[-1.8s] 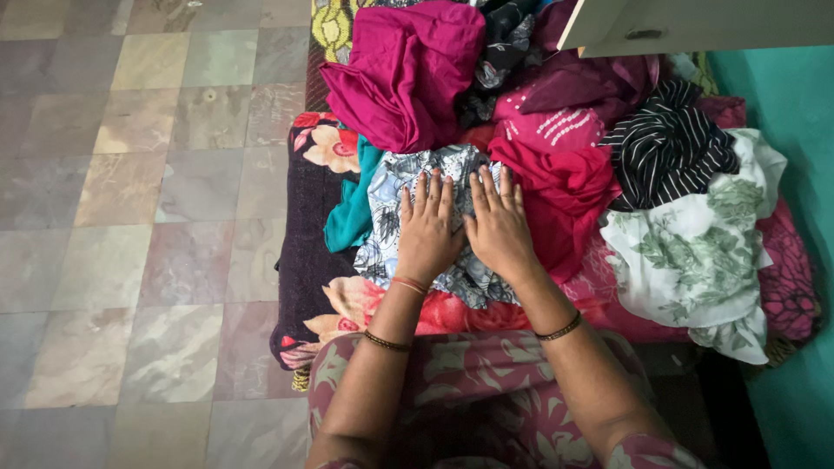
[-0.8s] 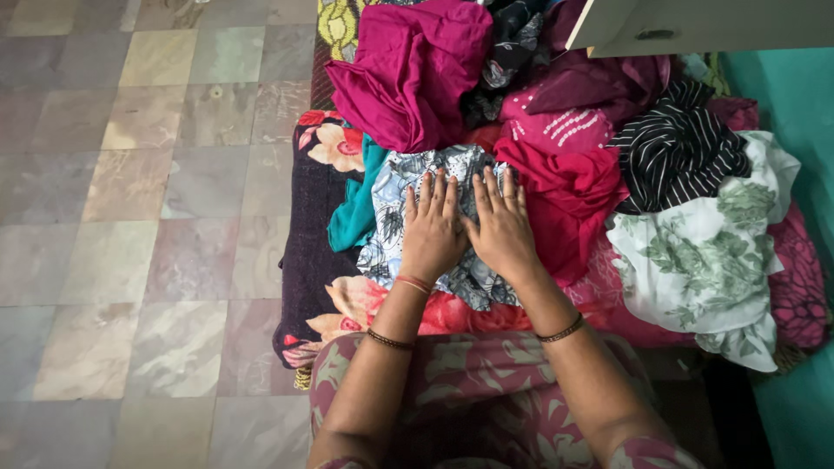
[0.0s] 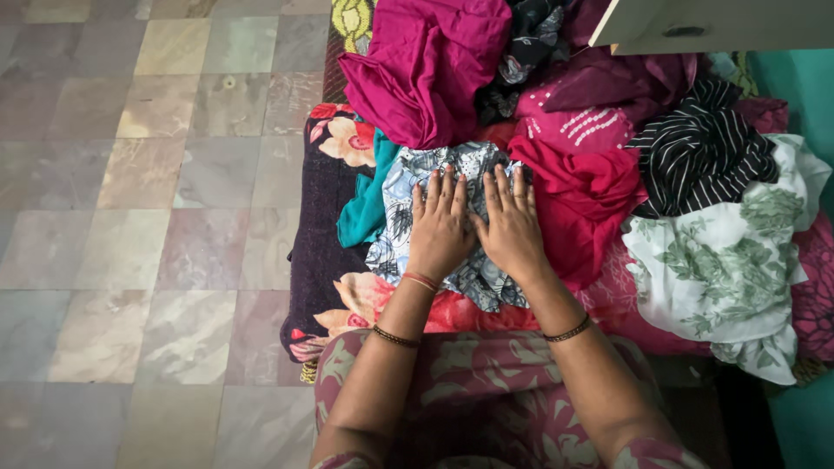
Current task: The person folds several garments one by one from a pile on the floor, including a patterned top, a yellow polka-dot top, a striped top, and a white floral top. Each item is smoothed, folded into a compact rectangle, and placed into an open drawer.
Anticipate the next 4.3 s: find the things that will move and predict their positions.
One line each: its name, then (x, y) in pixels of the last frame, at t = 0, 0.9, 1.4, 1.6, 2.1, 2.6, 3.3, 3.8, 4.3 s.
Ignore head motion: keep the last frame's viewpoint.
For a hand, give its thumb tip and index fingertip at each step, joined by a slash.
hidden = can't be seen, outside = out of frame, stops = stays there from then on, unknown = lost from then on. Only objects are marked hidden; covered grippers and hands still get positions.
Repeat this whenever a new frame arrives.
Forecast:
blue and white patterned garment: (453, 219) (452, 217) (465, 216) (473, 203) (476, 187) (429, 189) (513, 184) (509, 193) (435, 213)
left hand: (468, 218)/(459, 175) (440, 204)/(439, 191) (427, 198)/(414, 167) (432, 195)/(408, 171) (459, 211)/(464, 164) (360, 168)/(360, 155) (333, 169)/(343, 155) (317, 173)/(327, 169) (227, 216)/(231, 197)
right hand: (472, 214)/(490, 173) (450, 248)/(472, 207) (499, 200)/(510, 187) (532, 178)/(540, 168) (548, 171)/(517, 158) (455, 242)/(493, 186) (754, 90)/(746, 79) (586, 226)/(587, 217) (591, 225)/(592, 240)

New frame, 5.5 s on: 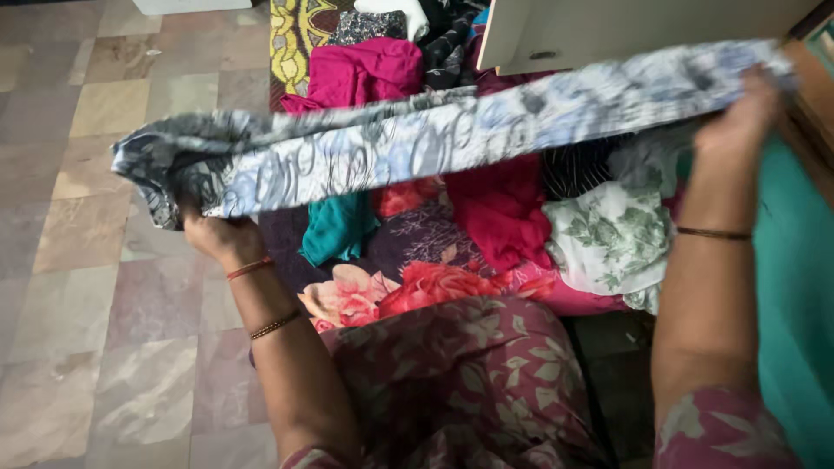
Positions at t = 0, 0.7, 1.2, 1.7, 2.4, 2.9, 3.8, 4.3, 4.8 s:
blue and white patterned garment: (443, 137) (466, 208) (462, 213) (416, 211) (456, 215) (485, 214) (501, 213) (552, 208) (555, 205)
left hand: (184, 189)/(190, 169) (238, 266)/(230, 268) (231, 266)/(215, 268) (200, 271)/(193, 264) (211, 283)/(203, 276) (292, 241)/(286, 220) (299, 229)/(306, 226) (438, 241)/(404, 246) (462, 241)/(451, 254)
right hand: (748, 70)/(743, 58) (596, 211)/(628, 199) (410, 160)/(403, 141) (427, 125)/(412, 110) (455, 263)/(443, 242) (313, 251)/(324, 209) (399, 206)/(389, 200) (645, 190)/(627, 175) (665, 178)/(673, 189)

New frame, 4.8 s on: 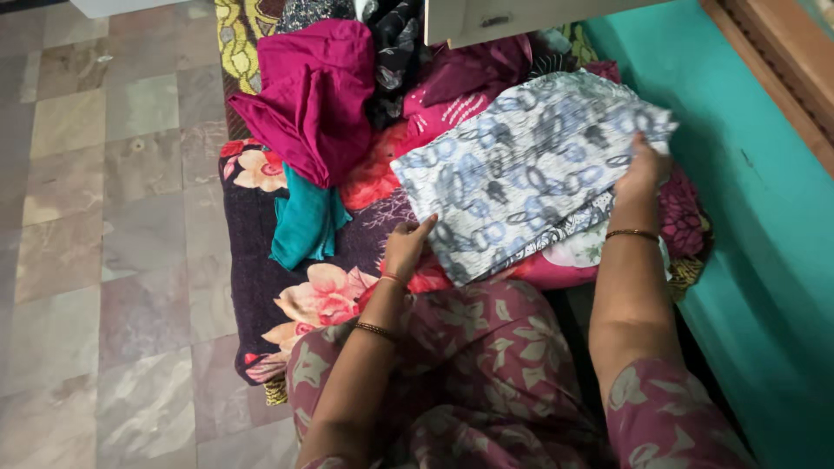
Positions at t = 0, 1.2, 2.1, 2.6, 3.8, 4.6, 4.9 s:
blue and white patterned garment: (528, 169) (426, 205) (442, 199) (453, 195) (431, 200) (430, 193) (423, 210)
left hand: (434, 218)/(426, 232) (329, 232)/(319, 231) (389, 203)/(375, 176) (420, 224)/(404, 202) (393, 222)/(376, 202) (379, 220)/(361, 215) (374, 217)/(366, 211)
right hand: (639, 128)/(648, 138) (429, 200)/(428, 166) (454, 172)/(425, 183) (478, 187)/(478, 174) (468, 187)/(491, 170) (426, 255)/(407, 235) (427, 274)/(400, 271)

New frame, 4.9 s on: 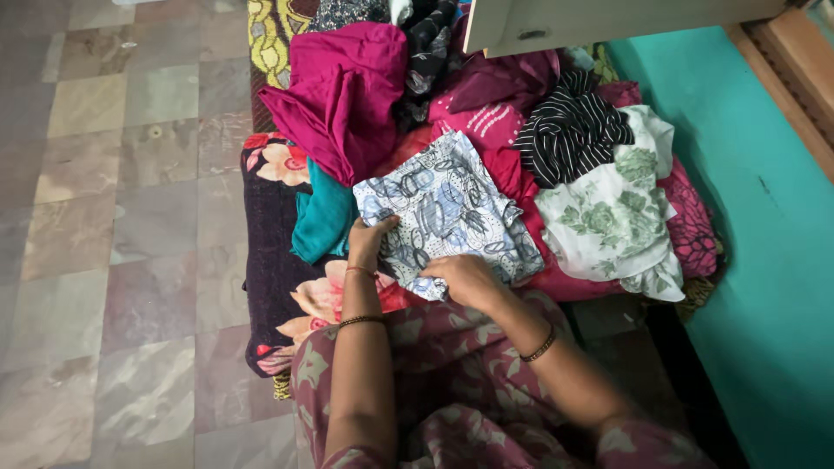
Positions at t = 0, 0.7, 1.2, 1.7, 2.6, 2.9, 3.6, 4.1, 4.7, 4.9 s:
blue and white patterned garment: (446, 215) (437, 215) (457, 230) (460, 235) (488, 238) (540, 232) (757, 316) outside outside outside
left hand: (396, 218)/(387, 212) (380, 215)/(379, 210) (399, 222)/(381, 222) (416, 240)/(407, 230) (442, 227)/(445, 203) (504, 226)/(475, 158) (696, 293)/(729, 254) outside outside outside
right hand: (449, 277)/(422, 273) (462, 270)/(433, 267) (493, 286)/(473, 293) (515, 271)/(548, 252) (534, 229)/(548, 189) (585, 225)/(584, 203) (785, 313)/(809, 287) outside outside outside

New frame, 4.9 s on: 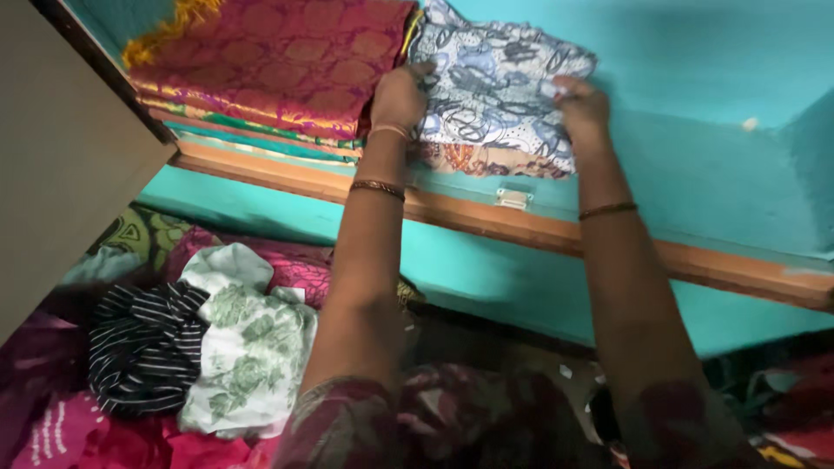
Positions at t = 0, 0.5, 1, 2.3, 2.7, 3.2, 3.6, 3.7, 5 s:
blue and white patterned garment: (498, 89) (490, 107) (470, 186) stops
black striped top: (146, 345) (146, 345) (146, 345) (125, 356) (117, 352) outside outside outside outside
pink garment with white dots: (59, 433) (59, 433) (59, 433) (59, 433) (59, 433) (59, 433) (59, 433) (59, 433) outside
yellow polka-dot top: hidden hidden hidden hidden hidden hidden (103, 432) (103, 432) (150, 435)
red garment: (163, 449) (163, 449) (163, 449) outside outside outside outside stops
white top with green floral print: (248, 345) (248, 345) (248, 345) (248, 345) (248, 345) (248, 345) (211, 363) (210, 366) outside
left hand: (417, 90)/(431, 67) (428, 85)/(413, 87) (353, 296)/(351, 285) outside outside outside outside outside outside
right hand: (557, 100)/(557, 81) (572, 76)/(593, 59) (404, 205)/(405, 195) (137, 415)/(125, 372) (129, 360)/(128, 340) outside (136, 433)/(135, 422) (124, 433)/(116, 416) outside

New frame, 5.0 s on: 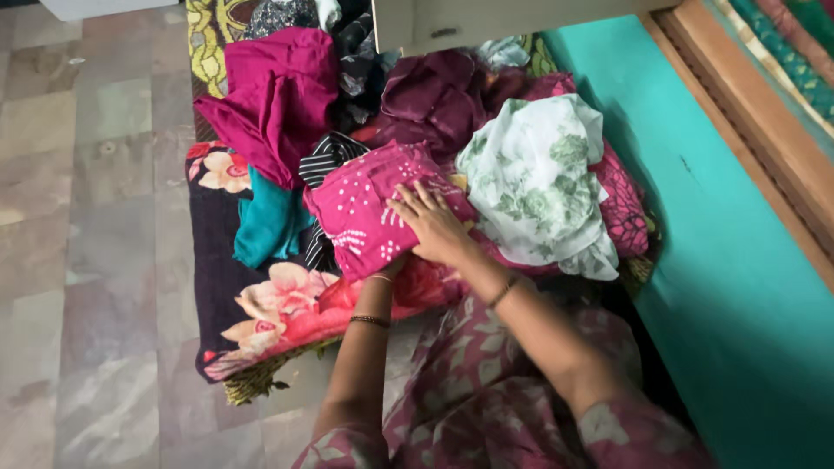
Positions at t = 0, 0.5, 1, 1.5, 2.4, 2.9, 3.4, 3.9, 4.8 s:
pink garment with white dots: (384, 208) (470, 123) (555, 124) (406, 231) (455, 239) (566, 265) outside outside outside
yellow polka-dot top: (457, 181) (391, 197) stops
left hand: (417, 232)/(409, 213) (378, 222)/(372, 214) (414, 243)/(399, 227) (391, 237)/(411, 218) (419, 236)/(441, 235) (481, 226)/(500, 245) (819, 226)/outside outside (796, 255)/(805, 203)
right hand: (412, 245)/(389, 200) (496, 135)/(480, 139) (553, 128)/(549, 122) (406, 263)/(380, 232) (498, 240)/(491, 237) (643, 268)/(648, 251) outside outside outside

